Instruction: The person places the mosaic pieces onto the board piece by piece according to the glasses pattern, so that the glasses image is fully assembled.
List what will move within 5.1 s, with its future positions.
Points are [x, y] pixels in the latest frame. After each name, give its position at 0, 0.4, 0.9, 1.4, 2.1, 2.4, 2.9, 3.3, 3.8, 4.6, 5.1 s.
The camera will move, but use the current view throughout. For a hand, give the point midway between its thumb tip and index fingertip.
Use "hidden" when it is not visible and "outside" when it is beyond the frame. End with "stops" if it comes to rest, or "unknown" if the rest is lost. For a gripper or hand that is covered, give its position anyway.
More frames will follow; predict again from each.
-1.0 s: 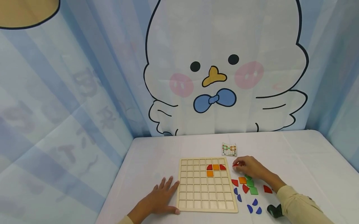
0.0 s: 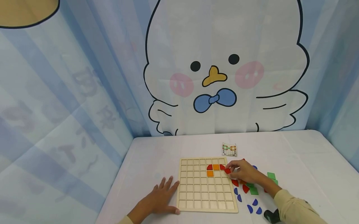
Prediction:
red quarter-circle piece: [228, 170] [223, 171] [219, 177] [214, 180] [211, 179] stops
right hand: [226, 172] [224, 172] [219, 177] [214, 180] [212, 180] [211, 179] [212, 179] [213, 180] [212, 181] [227, 174] [246, 170]

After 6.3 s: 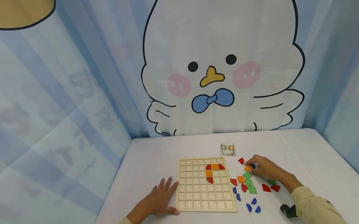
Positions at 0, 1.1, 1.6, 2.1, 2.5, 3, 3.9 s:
orange square piece: [248, 169] [246, 163] [242, 164] [236, 170] [232, 173] [227, 176] [220, 179]
right hand: [247, 168] [244, 163] [239, 164] [234, 169] [230, 173] [226, 175] [220, 179]

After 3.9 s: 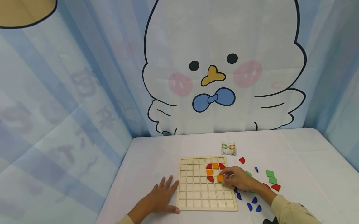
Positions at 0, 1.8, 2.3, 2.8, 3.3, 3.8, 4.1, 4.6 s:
right hand: [220, 178] [219, 179] [218, 179] [225, 167] [239, 158] [243, 159] stops

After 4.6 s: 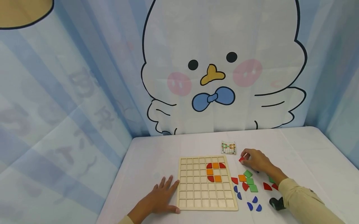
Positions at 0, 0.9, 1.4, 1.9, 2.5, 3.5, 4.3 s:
red quarter-circle piece: [242, 159] [240, 162] [238, 166] [235, 170] [230, 176] [225, 177] [225, 178]
right hand: [242, 160] [239, 163] [236, 168] [232, 171] [228, 174] [223, 177] [223, 178]

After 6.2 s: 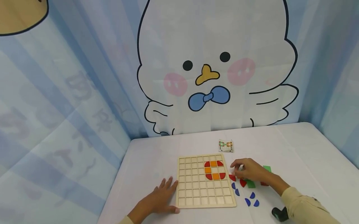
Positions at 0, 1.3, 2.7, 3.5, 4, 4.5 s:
orange square piece: hidden [239, 175] [230, 172] [225, 170] [222, 169] [221, 169]
right hand: [231, 171] [236, 175] [229, 172] [225, 170] [222, 169] [221, 169]

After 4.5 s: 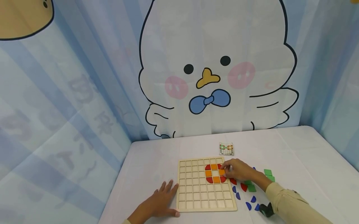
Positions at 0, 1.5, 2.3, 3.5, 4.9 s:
blue semicircle piece: [238, 196] [238, 196] [237, 196] hidden [230, 186]
right hand: [222, 172] [230, 172] [236, 195] [244, 198] [226, 187]

